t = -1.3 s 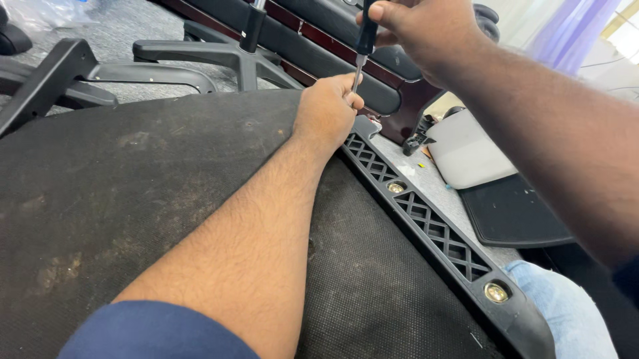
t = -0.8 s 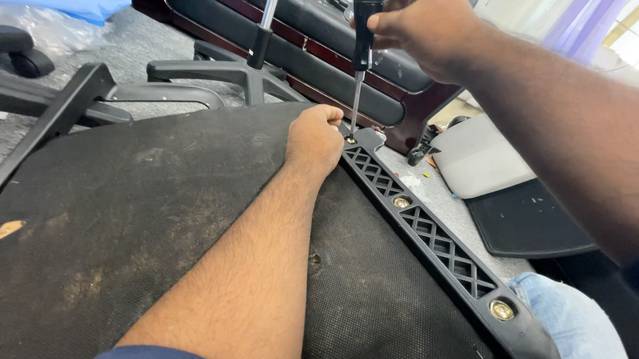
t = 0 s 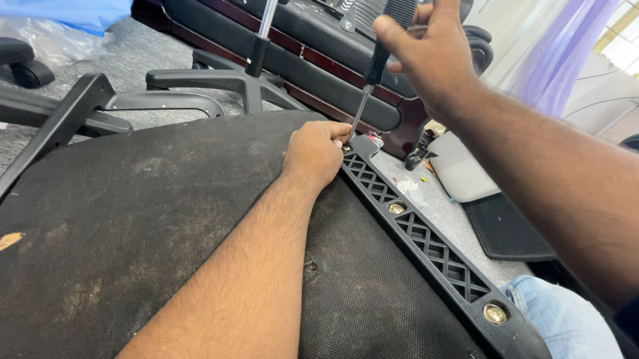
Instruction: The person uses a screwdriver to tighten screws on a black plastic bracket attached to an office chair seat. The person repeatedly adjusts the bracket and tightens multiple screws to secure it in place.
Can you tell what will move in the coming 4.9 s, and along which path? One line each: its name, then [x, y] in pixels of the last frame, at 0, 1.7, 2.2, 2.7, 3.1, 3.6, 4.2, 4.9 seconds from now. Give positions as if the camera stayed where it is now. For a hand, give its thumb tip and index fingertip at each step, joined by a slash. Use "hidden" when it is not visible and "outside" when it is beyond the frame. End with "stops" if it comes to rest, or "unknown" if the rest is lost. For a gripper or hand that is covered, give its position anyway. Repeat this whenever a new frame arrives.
black-handled screwdriver: [376, 68] [485, 96] [410, 196] [403, 178] [448, 248] [532, 297] [535, 213] [488, 216]
black office chair seat: [200, 244] [200, 244] [226, 231] [233, 236] [220, 236] [277, 198] [226, 144] [289, 152]
black plastic armrest with lattice bracket: [411, 225] [411, 225] [396, 213] [400, 216] [417, 249] [466, 267] [349, 245] [429, 246]
left hand: [338, 138]/[354, 131] [326, 142]/[324, 120] unknown
right hand: [382, 26]/[410, 2] [458, 23]/[465, 26] [370, 246]/[391, 193] [370, 207]/[390, 181] [407, 185]/[395, 197] [511, 207]/[497, 215] [479, 237]/[471, 218] [481, 245]/[431, 203]

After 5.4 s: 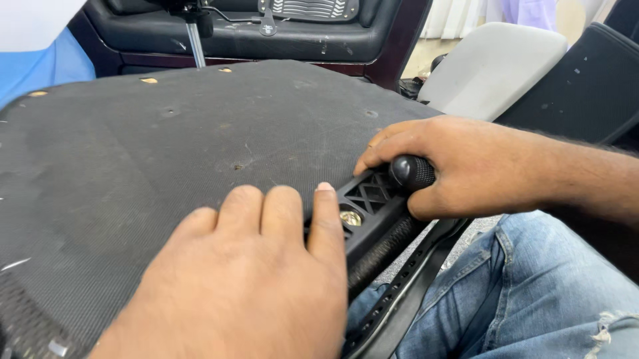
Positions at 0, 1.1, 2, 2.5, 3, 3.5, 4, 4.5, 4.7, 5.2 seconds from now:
black-handled screwdriver: [411, 173] [377, 167] [488, 68] [478, 119] [460, 98] [426, 86] [419, 90] [401, 91] [403, 83] [410, 77]
black office chair seat: [200, 165] [487, 175] [511, 221] stops
black plastic armrest with lattice bracket: [344, 221] [355, 140] [362, 157] [356, 143] [350, 144] stops
left hand: [304, 284]/[315, 198] [325, 124]/[352, 106] [441, 186]/[425, 152] [442, 186]/[410, 187] [418, 169]/[422, 173] [421, 161]/[428, 163] [411, 160]/[421, 165] [414, 165]/[405, 171] [414, 163]/[409, 169] [410, 152]/[416, 156]
right hand: [419, 206]/[362, 173] [374, 195]/[380, 160] outside [556, 73]/[512, 75] [498, 36]/outside [451, 56]/[417, 46] [440, 63]/[411, 54] [405, 83]/[403, 54] [389, 95]/[402, 63] [408, 62]/[401, 35]

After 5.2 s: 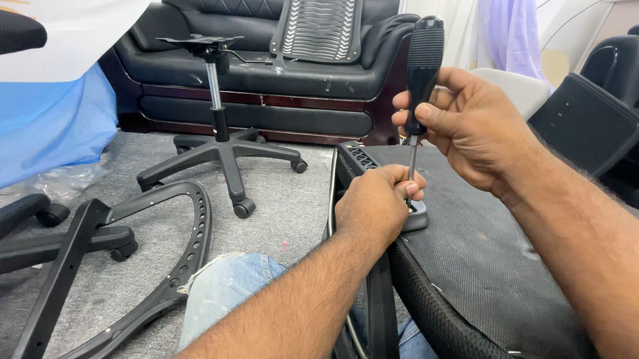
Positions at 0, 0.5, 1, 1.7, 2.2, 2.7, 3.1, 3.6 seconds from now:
black-handled screwdriver: [417, 118] [402, 112] [439, 119] [482, 99] [417, 113] [416, 106] [413, 112] [421, 112]
black office chair seat: [509, 244] [509, 244] [509, 244] [486, 230] [482, 247] stops
black plastic armrest with lattice bracket: [369, 170] [369, 170] [377, 183] [395, 147] [386, 174] [381, 173] stops
left hand: [415, 183]/[420, 186] [420, 179]/[402, 188] [434, 224]/[381, 188] [393, 215]/[389, 201] [387, 228]/[383, 215] [377, 245]/[380, 222] [371, 249]/[376, 224] [372, 251]/[378, 229]
right hand: [417, 105]/[410, 81] [388, 110]/[397, 79] [445, 91]/[474, 26] [505, 70]/[551, 29] [414, 87]/[439, 13] [413, 84]/[437, 6] [416, 83]/[436, 10] [414, 87]/[473, 0]

